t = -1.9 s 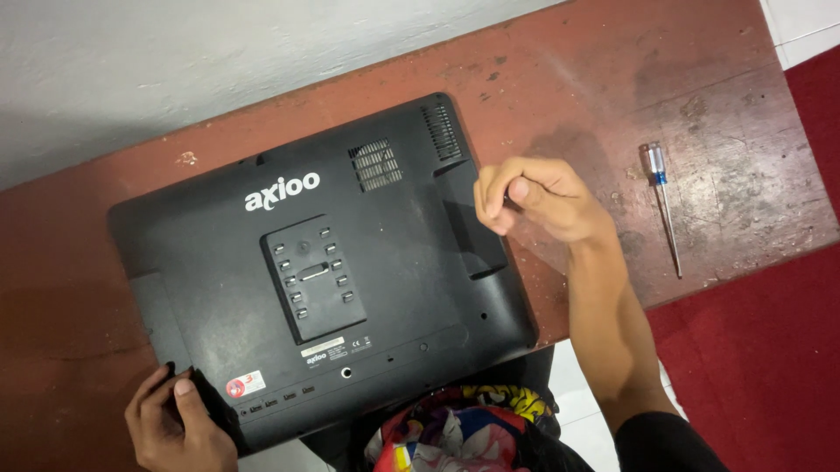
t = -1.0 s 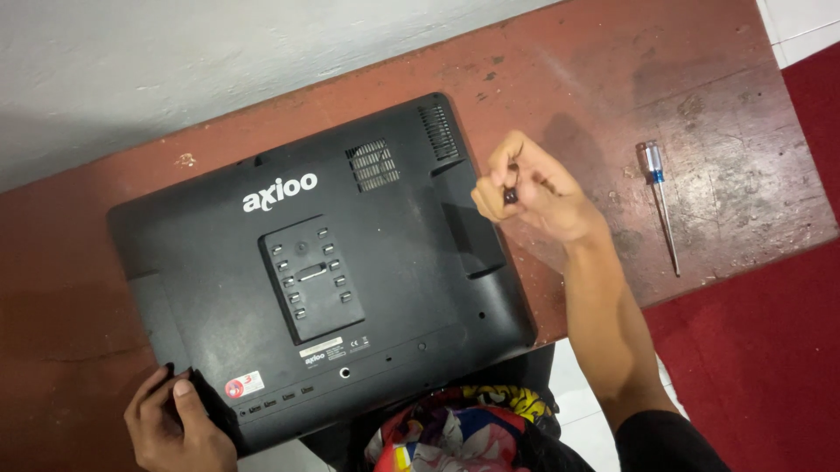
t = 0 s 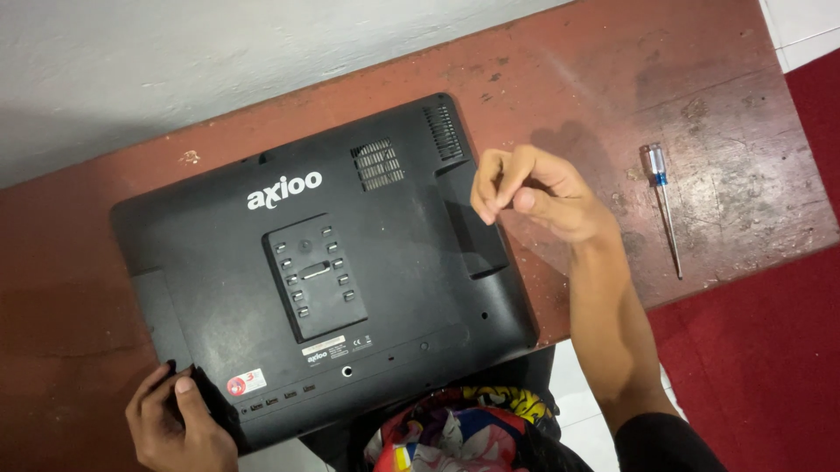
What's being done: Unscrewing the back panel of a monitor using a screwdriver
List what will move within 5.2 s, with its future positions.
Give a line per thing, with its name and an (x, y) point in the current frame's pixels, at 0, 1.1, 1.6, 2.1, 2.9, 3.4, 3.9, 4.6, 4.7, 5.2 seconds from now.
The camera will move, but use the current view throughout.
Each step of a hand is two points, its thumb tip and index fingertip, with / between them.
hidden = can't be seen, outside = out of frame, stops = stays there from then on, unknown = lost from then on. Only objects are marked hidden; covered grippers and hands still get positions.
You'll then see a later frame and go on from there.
screwdriver with dark red handle: (508, 205) (528, 198) hidden hidden (614, 221) (613, 226) (613, 232) (503, 203) (511, 204) (517, 191)
left hand: (183, 380)/(188, 375) outside/(124, 430) outside outside (216, 419)/(218, 410) unknown
right hand: (516, 199)/(506, 205) (575, 194)/(558, 186) unknown

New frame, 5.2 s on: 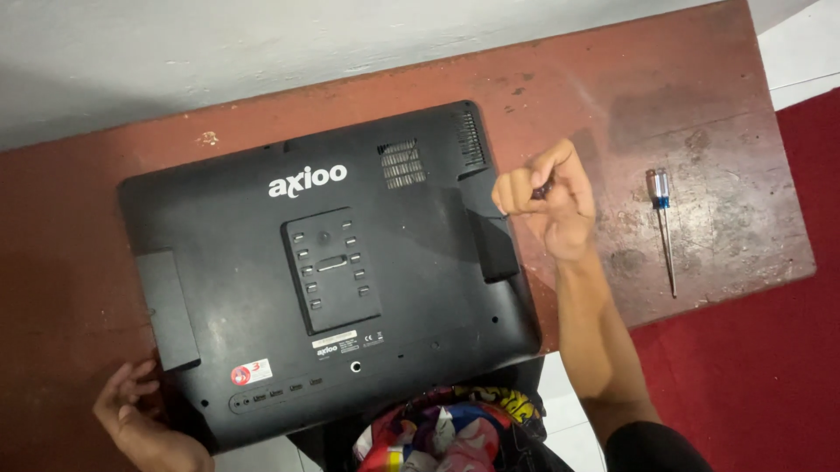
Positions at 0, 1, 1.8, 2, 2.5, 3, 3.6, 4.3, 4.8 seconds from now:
screwdriver with dark red handle: (537, 195) (534, 210) (541, 211) (557, 209) (546, 209) (545, 193) (547, 199) (548, 196) (540, 189)
right hand: (553, 190)/(534, 189) (543, 206)/(540, 201) (562, 200)/(546, 210) (567, 194)/(550, 209) (561, 200)/(542, 206) (550, 197)/(547, 186) (558, 200)/(549, 194) (565, 195)/(543, 190) (559, 179)/(522, 190)

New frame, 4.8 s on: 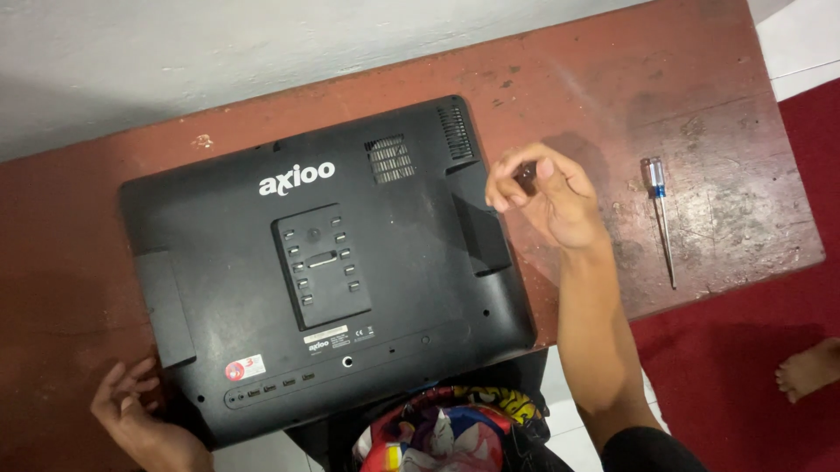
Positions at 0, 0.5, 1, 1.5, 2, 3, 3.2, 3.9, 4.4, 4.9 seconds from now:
screwdriver with dark red handle: (522, 176) (523, 176) (524, 170) (522, 181) (520, 182) (551, 184) (556, 187) (649, 144) (639, 132) (639, 131)
small black screw: hidden hidden hidden hidden hidden hidden (478, 234) (500, 223) (583, 87) (596, 96)
left hand: (131, 401)/(123, 368) (129, 399)/(121, 368) (132, 399)/(122, 367) (134, 396)/(122, 364) (132, 398)/(124, 366) (446, 275)/(427, 258) (485, 250)/(464, 231) (495, 226)/(497, 225) (574, 94)/(578, 90) (586, 96)/(599, 92)
right hand: (540, 166)/(505, 178) (538, 178)/(518, 176) (546, 161)/(513, 170) (537, 171)/(503, 190) (535, 179)/(518, 180) (617, 151)/(582, 160) (623, 156)/(585, 162) (718, 107)/(682, 102) (705, 97)/(671, 91) (701, 88)/(666, 91)

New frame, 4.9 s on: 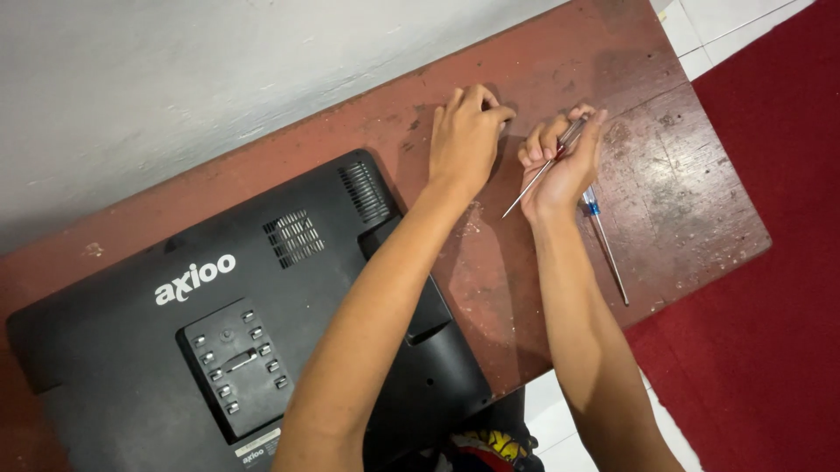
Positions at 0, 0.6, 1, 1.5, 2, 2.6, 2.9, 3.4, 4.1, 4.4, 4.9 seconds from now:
black Axioo monitor: (244, 366) (244, 366) (244, 366) (250, 371) (279, 356) (197, 412) stops
screwdriver with dark red handle: (551, 161) (550, 161) (518, 176) (457, 306) (482, 300) outside outside outside outside outside outside
left hand: (498, 124)/(511, 117) (421, 159)/(426, 136) (136, 428)/(3, 453) (148, 444)/(42, 455) (159, 456)/(90, 439) (119, 471)/(72, 453) (120, 470)/(69, 456) (120, 470)/(66, 455) (125, 463)/(72, 453) (127, 460)/(75, 450) (133, 459)/(81, 447)
right hand: (602, 110)/(569, 117) (601, 110)/(570, 118) (575, 129)/(556, 138) (449, 266)/(431, 240) (469, 256)/(462, 241) outside outside outside outside outside outside

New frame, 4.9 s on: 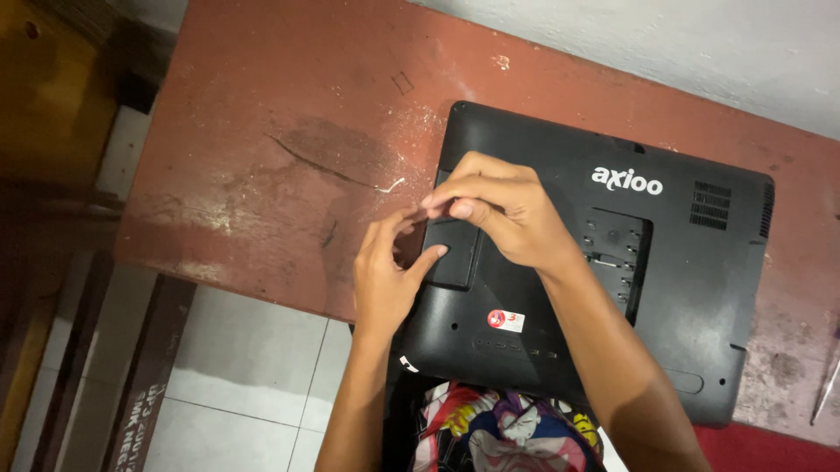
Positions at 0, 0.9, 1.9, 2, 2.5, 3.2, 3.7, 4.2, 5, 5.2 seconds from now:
screwdriver with dark red handle: (440, 212) (426, 212) (433, 212) (439, 205) (434, 212) (426, 223) (445, 217) (453, 221) (463, 223) (456, 222)
left hand: (446, 250)/(415, 210) (444, 247)/(410, 210) (447, 246)/(414, 204) (446, 246)/(414, 204) (447, 247)/(412, 206) (401, 240)/(398, 220) (434, 219)/(452, 217) (449, 228)/(454, 226) (457, 226)/(469, 214) (455, 225)/(460, 215)
right hand: (447, 206)/(423, 209) (425, 198)/(433, 206) (443, 197)/(453, 224) (446, 190)/(447, 201) (425, 216)/(405, 220) (458, 196)/(395, 196) (498, 202)/(435, 181) (442, 224)/(449, 194) (452, 229)/(444, 168) (455, 235)/(438, 175)

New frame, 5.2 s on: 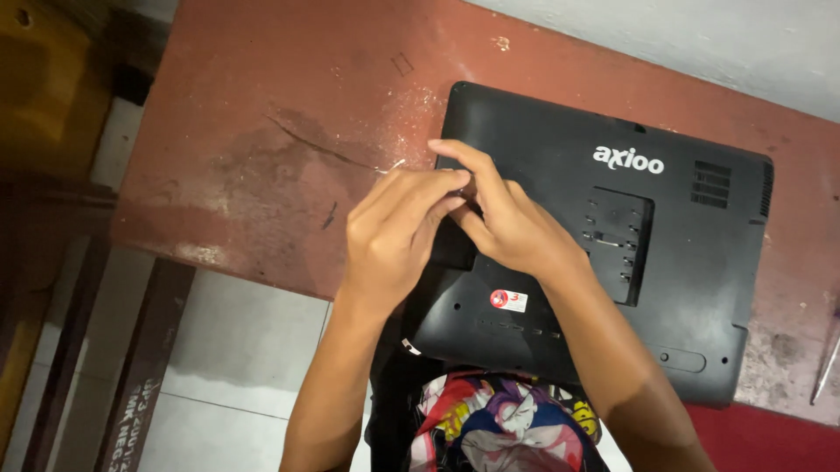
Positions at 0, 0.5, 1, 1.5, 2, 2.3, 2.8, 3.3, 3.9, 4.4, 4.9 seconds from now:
screwdriver with dark red handle: (461, 190) (449, 190) (468, 190) (446, 187) (449, 182) (452, 183) (444, 187) (454, 190) (454, 184) (451, 182) (439, 191)
left hand: (460, 190)/(465, 178) (465, 184)/(445, 182) (467, 185)/(478, 177) (471, 188)/(460, 167) (462, 184)/(434, 185) (478, 189)/(459, 169) (467, 184)/(437, 183) (453, 185)/(463, 174) (448, 181)/(464, 165) (471, 186)/(436, 165) (423, 210)/(424, 196)
right hand: (458, 208)/(442, 145) (430, 199)/(429, 161) (446, 189)/(481, 166) (441, 199)/(459, 167) (437, 205)/(465, 171) (446, 193)/(481, 168) (432, 203)/(473, 169) (446, 202)/(475, 174) (443, 196)/(475, 174) (432, 194)/(481, 170) (440, 204)/(429, 180)

